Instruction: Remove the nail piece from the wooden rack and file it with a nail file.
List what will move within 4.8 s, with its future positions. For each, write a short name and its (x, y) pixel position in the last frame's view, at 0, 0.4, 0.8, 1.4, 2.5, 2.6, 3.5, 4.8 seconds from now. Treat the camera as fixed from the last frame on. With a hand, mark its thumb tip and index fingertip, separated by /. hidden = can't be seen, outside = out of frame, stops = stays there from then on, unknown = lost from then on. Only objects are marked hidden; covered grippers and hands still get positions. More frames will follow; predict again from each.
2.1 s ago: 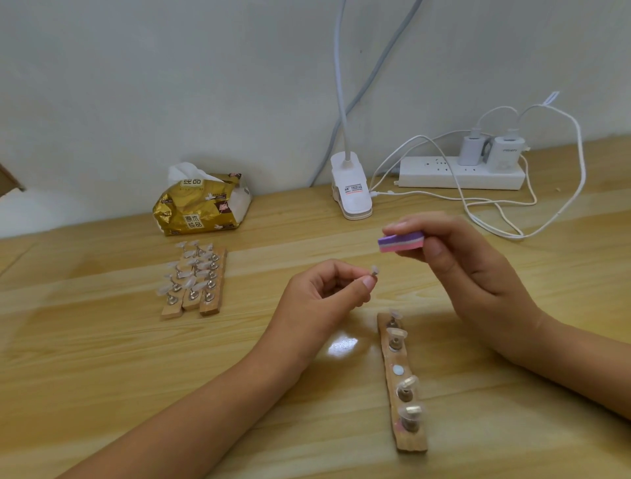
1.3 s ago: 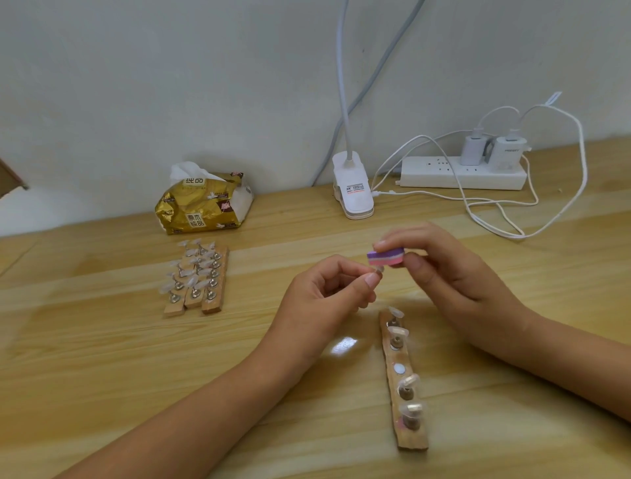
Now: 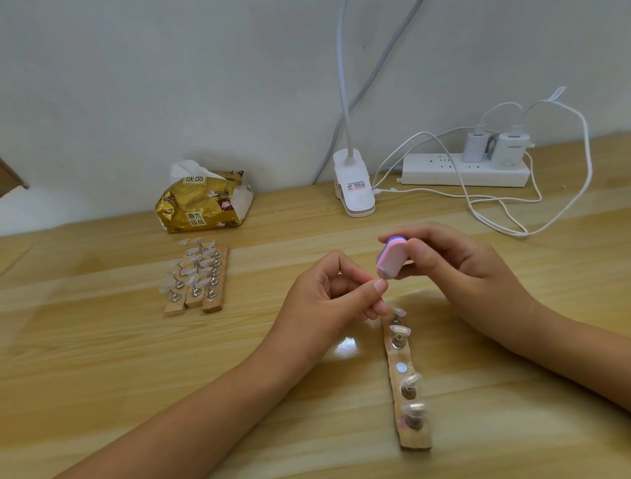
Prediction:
pink and purple nail buffer: (392, 257) (394, 252) (389, 255) (384, 262) (387, 264) (388, 258) (403, 248) (384, 258)
left hand: (387, 285)/(372, 286) (381, 284)/(369, 286) (382, 284)/(369, 286) (382, 285)/(369, 285) (379, 281)/(368, 283) (379, 280)/(366, 283) (377, 280)/(365, 282) (375, 275)/(385, 273)
right hand: (408, 246)/(381, 239) (410, 248)/(384, 236) (405, 249)/(379, 240) (404, 249)/(376, 241) (399, 252)/(376, 249) (401, 249)/(379, 244) (416, 237)/(391, 232) (390, 267)/(373, 244)

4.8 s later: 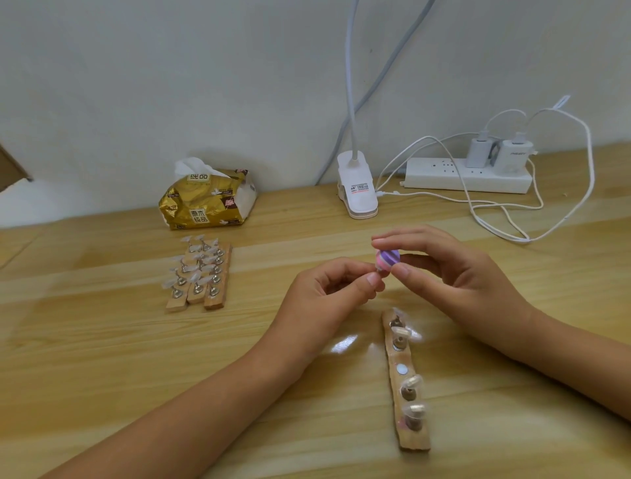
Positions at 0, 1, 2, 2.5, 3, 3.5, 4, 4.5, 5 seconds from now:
pink and purple nail buffer: (387, 260) (389, 271) (401, 254) (387, 280) (395, 262) (389, 271) (394, 258) (393, 267) (396, 255)
clear nail tip on metal stand: (380, 272) (387, 286) (381, 271) stops
left hand: (378, 276)/(388, 275) (381, 286)/(389, 292) (378, 280)/(378, 278) stops
right hand: (392, 269)/(377, 246) (396, 275)/(372, 262) (409, 256)/(403, 240) (402, 267)/(390, 256) (404, 261)/(397, 249) (401, 264)/(394, 255) (404, 259)/(395, 250) (407, 256)/(400, 246) (406, 254)/(399, 246)

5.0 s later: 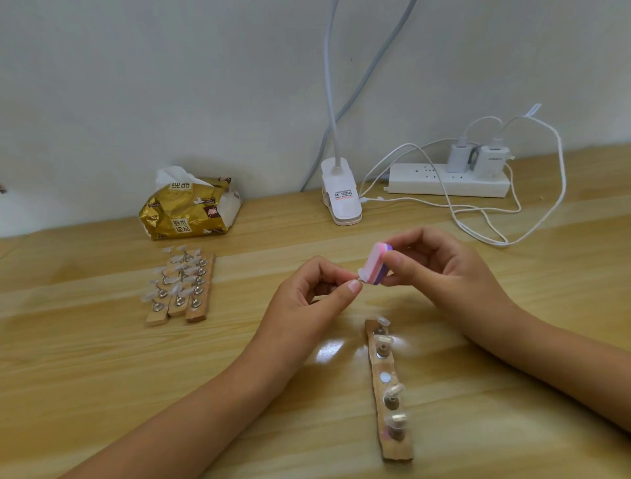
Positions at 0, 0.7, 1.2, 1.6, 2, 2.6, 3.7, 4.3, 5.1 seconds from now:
pink and purple nail buffer: (377, 263) (369, 287) (388, 251) (374, 265) (371, 278) (375, 272) (393, 243) stops
clear nail tip on metal stand: (362, 277) (361, 277) (350, 270) (358, 277) (359, 282) (358, 279) (369, 324) (393, 373) (396, 367)
left hand: (359, 286)/(357, 287) (359, 286)/(358, 285) (349, 279)/(362, 273) (357, 284)/(363, 282) (359, 290)/(360, 289) (359, 290)/(359, 289) (373, 330)/(370, 326) (389, 364)/(388, 355) (398, 398)/(411, 382)
right hand: (386, 262)/(380, 254) (378, 276)/(371, 269) (397, 250)/(385, 232) (375, 276)/(364, 252) (366, 289)/(361, 267) (366, 287)/(365, 267) (404, 244)/(392, 228) (401, 245)/(391, 230) (406, 240)/(392, 228)

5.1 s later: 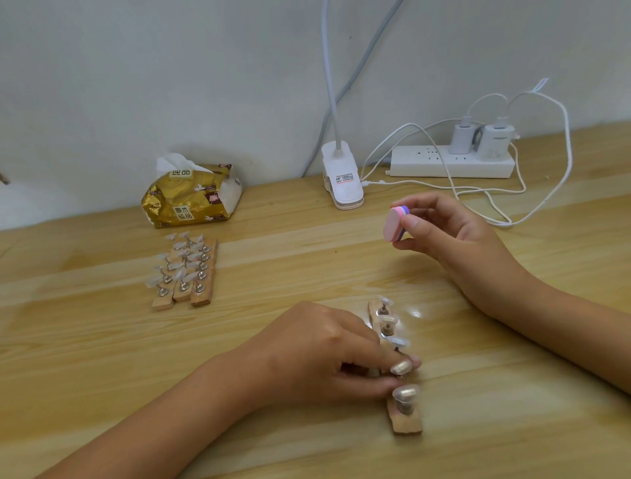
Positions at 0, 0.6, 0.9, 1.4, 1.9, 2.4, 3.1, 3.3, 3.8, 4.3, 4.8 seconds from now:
pink and purple nail buffer: (395, 223) (396, 224) (393, 221) (371, 248) (370, 252) (410, 261) (395, 236) (394, 237) (375, 269) (372, 282) (376, 270)
clear nail tip on metal stand: (400, 371) (396, 323) (358, 264) (363, 260) (364, 266) (352, 258) (352, 261) (353, 260) hidden hidden hidden
wooden nail rack strip: (393, 363) (393, 363) (393, 363) (393, 363) (393, 363) (393, 363) (374, 326) (378, 328) stops
left hand: (399, 375)/(412, 359) (401, 325)/(422, 323) (363, 275)/(374, 269) (361, 266)/(374, 265) (365, 272)/(378, 275) (356, 261)/(365, 275) (353, 267)/(362, 278) (353, 267)/(366, 275) (365, 274)/(370, 277) (366, 278)/(368, 284) (362, 274)/(369, 277)
right hand: (408, 220)/(393, 209) (415, 210)/(387, 206) (400, 226)/(388, 210) (380, 253)/(361, 233) (375, 262)/(357, 244) (404, 240)/(387, 260) (404, 221)/(379, 228) (403, 222)/(379, 228) (375, 279)/(366, 246) (370, 294)/(360, 276) (376, 277)/(367, 252)

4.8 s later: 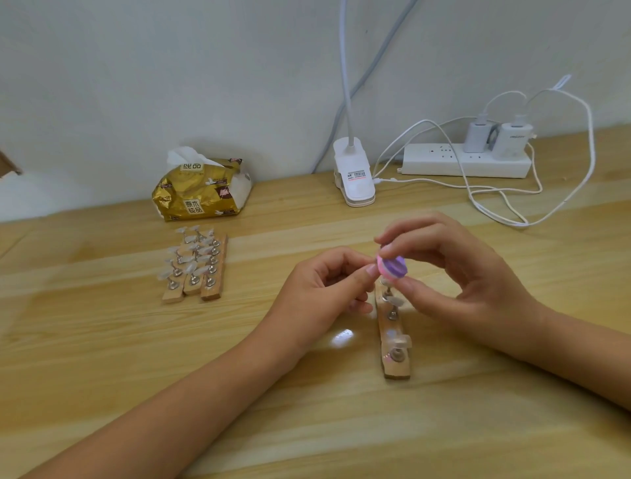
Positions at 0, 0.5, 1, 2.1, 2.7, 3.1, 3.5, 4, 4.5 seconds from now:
pink and purple nail buffer: (391, 268) (393, 269) (394, 267) (390, 258) (391, 261) (390, 253) (396, 252) (392, 257) (395, 248)
left hand: (376, 272)/(383, 275) (382, 277)/(386, 280) (379, 274)/(383, 279) (382, 272)/(388, 278) (378, 272)/(386, 277) (382, 274)/(389, 281) (380, 275)/(375, 265) (385, 276)/(368, 278) (380, 272)/(366, 278)
right hand: (392, 275)/(383, 249) (392, 279)/(382, 258) (392, 274)/(384, 255) (387, 264)/(380, 250) (389, 264)/(381, 248) (394, 253)/(383, 243) (402, 246)/(394, 236) (410, 242)/(391, 235) (410, 243)/(395, 230)

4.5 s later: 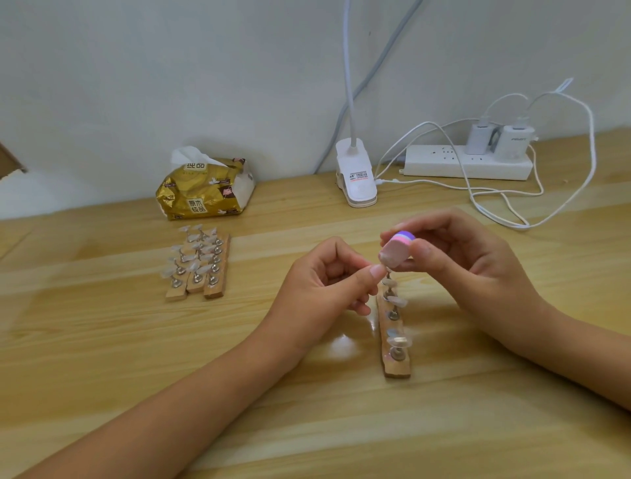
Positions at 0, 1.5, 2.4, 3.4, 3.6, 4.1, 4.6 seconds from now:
pink and purple nail buffer: (396, 249) (394, 277) (403, 247) (399, 254) (403, 253) (398, 255) (398, 256)
left hand: (382, 272)/(367, 278) (383, 273)/(390, 272) (377, 270)/(384, 271) (383, 273)/(373, 276) (389, 280)/(378, 280) stops
right hand: (412, 244)/(396, 231) (391, 277)/(386, 260) (400, 252)/(399, 240) (404, 245)/(398, 235) (410, 237)/(401, 235) stops

